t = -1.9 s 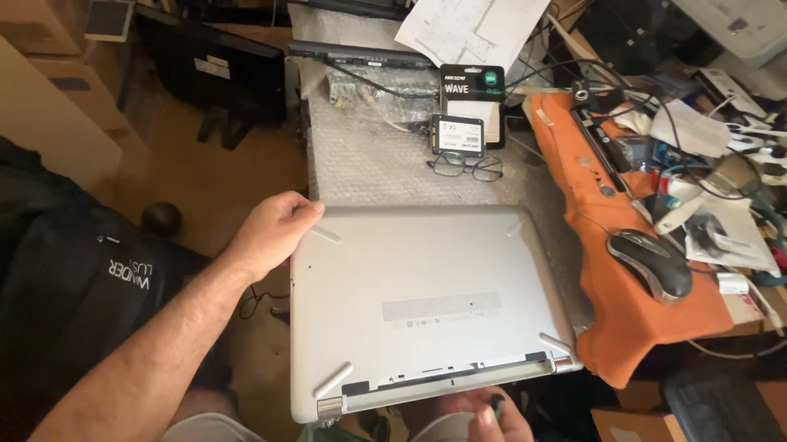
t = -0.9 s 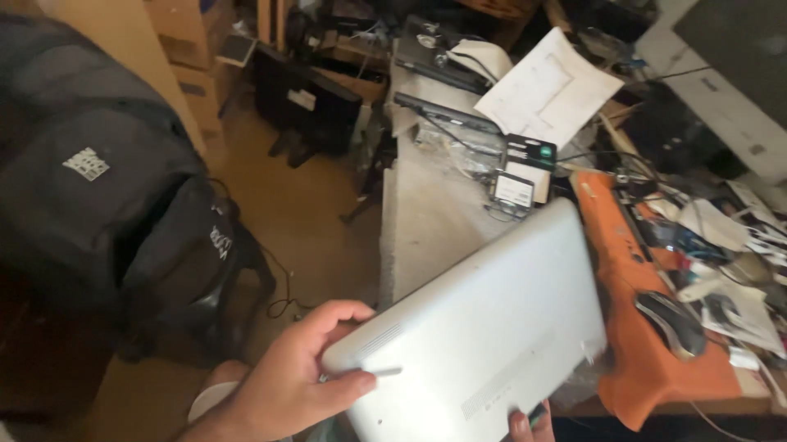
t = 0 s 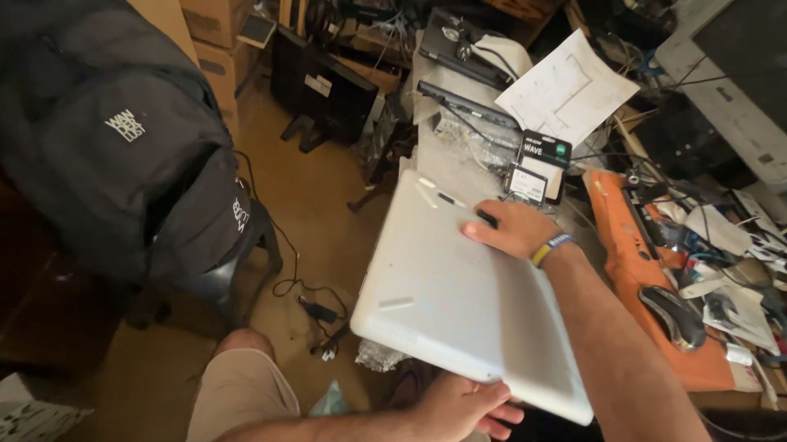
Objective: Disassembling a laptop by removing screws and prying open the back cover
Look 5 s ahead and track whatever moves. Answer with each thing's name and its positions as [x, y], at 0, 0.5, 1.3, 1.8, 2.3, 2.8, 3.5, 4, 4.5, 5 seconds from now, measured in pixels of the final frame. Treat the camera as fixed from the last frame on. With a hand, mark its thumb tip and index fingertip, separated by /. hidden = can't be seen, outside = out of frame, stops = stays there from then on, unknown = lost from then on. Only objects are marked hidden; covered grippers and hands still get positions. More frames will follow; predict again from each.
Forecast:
silver laptop: [465, 295] [456, 270] [480, 276] stops
green and black screwdriver: [484, 216] [471, 208] [567, 312] [547, 357] [543, 362] [540, 364] [534, 359] [541, 353] hidden hidden
grey rubber foot strip: [396, 303] [402, 300] [412, 298] stops
left hand: [507, 387]/[514, 388] [509, 351]/[523, 364] [498, 391]/[502, 387] [504, 332]/[533, 333] [497, 334]/[530, 336] [496, 337]/[525, 340] [485, 337]/[512, 330] [547, 375]/[529, 349] [541, 371]/[529, 347] [540, 373]/[532, 349]
right hand: [466, 228]/[482, 222] [451, 220]/[477, 215] [570, 313]/[571, 306] [558, 365]/[564, 355] [551, 371]/[558, 359] [544, 378]/[552, 366] [527, 371]/[553, 377] [523, 362]/[562, 367] [520, 364]/[553, 358] [547, 363]/[551, 362]

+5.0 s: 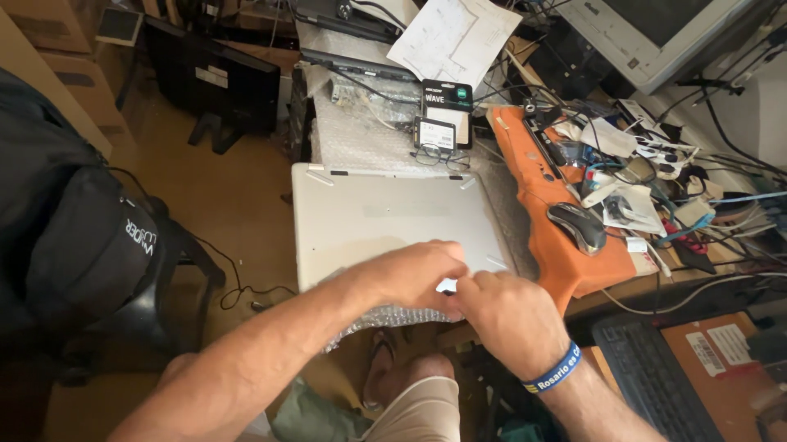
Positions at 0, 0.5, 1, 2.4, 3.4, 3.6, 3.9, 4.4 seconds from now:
green and black screwdriver: hidden hidden hidden [509, 319] [489, 324] [484, 300] [476, 265] [461, 203]
left hand: [463, 312]/[454, 292] [455, 306]/[444, 295] [468, 319]/[444, 286] [428, 297]/[432, 297] [390, 150]/[387, 154] [371, 124]/[367, 124] [374, 123]/[370, 123] [359, 191]/[359, 172]
right hand: [467, 301]/[470, 299] [469, 302]/[454, 286] [453, 300]/[474, 287] [511, 326]/[512, 315] [509, 310]/[518, 308] [497, 287]/[505, 288] [495, 275]/[504, 281] [471, 215]/[480, 210]

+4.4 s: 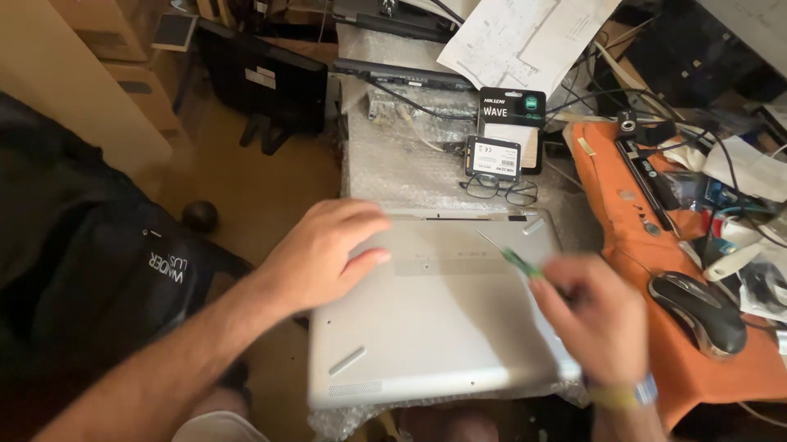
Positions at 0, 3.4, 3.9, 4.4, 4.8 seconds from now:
green and black screwdriver: [521, 264] hidden hidden [444, 150] [444, 150]
metal pry spatula: hidden outside outside outside [565, 428]
right hand: [534, 283]/[547, 277] outside outside outside [576, 438]/[573, 405]

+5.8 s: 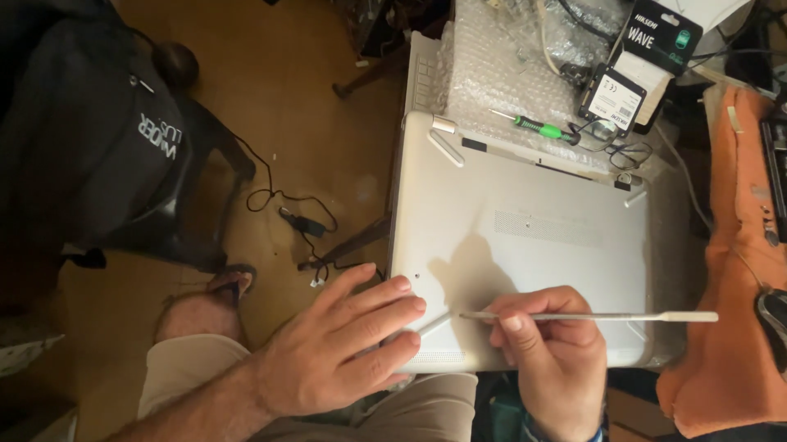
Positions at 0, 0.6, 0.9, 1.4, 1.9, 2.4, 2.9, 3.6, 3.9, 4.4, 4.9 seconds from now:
metal pry spatula: [588, 317] [600, 347] [601, 354] [599, 360] [594, 402] [589, 320] [594, 338] [600, 368] [601, 365] [600, 368] [555, 427]
left hand: [410, 377]/[408, 344] [428, 391]/[426, 361] [434, 396]/[428, 364] [430, 390]/[429, 367] [427, 383]/[428, 368] [431, 386]/[425, 366] [428, 385]/[422, 369] [430, 384]/[422, 363] [428, 386]/[419, 359] stops
right hand: [510, 310]/[520, 316] [515, 325]/[522, 335] [511, 329]/[519, 338] [511, 332]/[512, 340] [504, 338]/[509, 350] [504, 309]/[510, 323] [502, 317]/[509, 332] [510, 354]/[518, 347] [506, 347]/[506, 344] [504, 343]/[504, 340] [476, 363]/[493, 370]

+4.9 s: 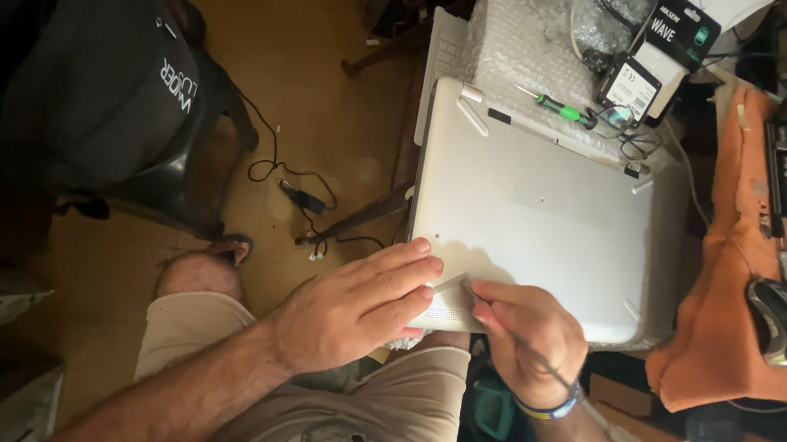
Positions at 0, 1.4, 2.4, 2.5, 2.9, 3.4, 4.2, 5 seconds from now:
metal pry spatula: [548, 366] [516, 378] [601, 321] [601, 322] [596, 332] [596, 293] [589, 274] [591, 281]
grey rubber foot strip: [448, 285] [448, 285] [448, 285] [448, 285] [448, 285] [448, 285] [448, 285] [464, 284]
left hand: [429, 326]/[421, 296] [431, 321]/[425, 295] [429, 323]/[422, 296] [428, 323]/[421, 297] [427, 323]/[422, 294] [420, 323]/[422, 295] [433, 377]/[425, 306] [467, 273]/[463, 290]
right hand: [478, 308]/[493, 315] [466, 319]/[489, 322] [518, 282]/[520, 296] [514, 285]/[516, 296] [509, 285]/[514, 299] [509, 264]/[512, 286] [508, 258]/[523, 282] [505, 269]/[507, 288]

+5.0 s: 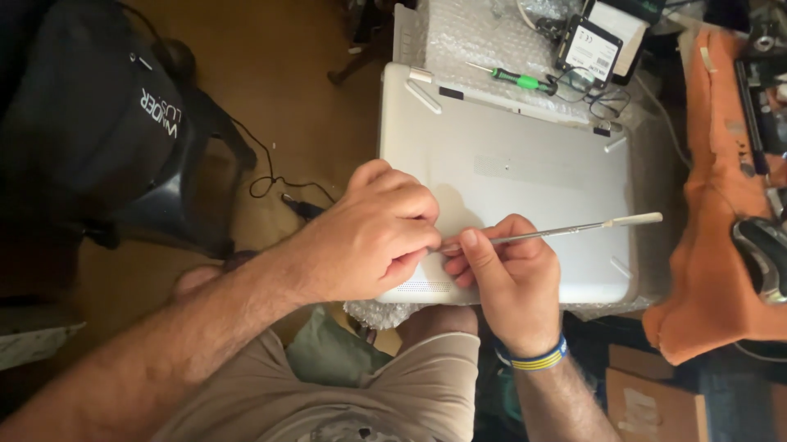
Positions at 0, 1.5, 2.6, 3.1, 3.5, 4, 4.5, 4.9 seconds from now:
metal pry spatula: [550, 232] [602, 269] [584, 268] [580, 270] [586, 269] [623, 249] [615, 262] [616, 264]
grey rubber foot strip: [429, 252] hidden [408, 259] [402, 262] [400, 264] [460, 236] [452, 231] [445, 231]
left hand: [425, 239]/[423, 255] [430, 238]/[423, 249] [395, 251]/[385, 263] [389, 259]/[381, 265] [388, 258]/[385, 255] [449, 215]/[444, 224] [447, 207]/[445, 218] [440, 218]/[426, 213]
right hand: [467, 233]/[472, 251] [521, 242]/[520, 260] [520, 245]/[518, 262] [521, 248]/[521, 262] [518, 250]/[524, 265] [558, 263]/[555, 248] [568, 288]/[560, 268] [568, 291]/[561, 271]

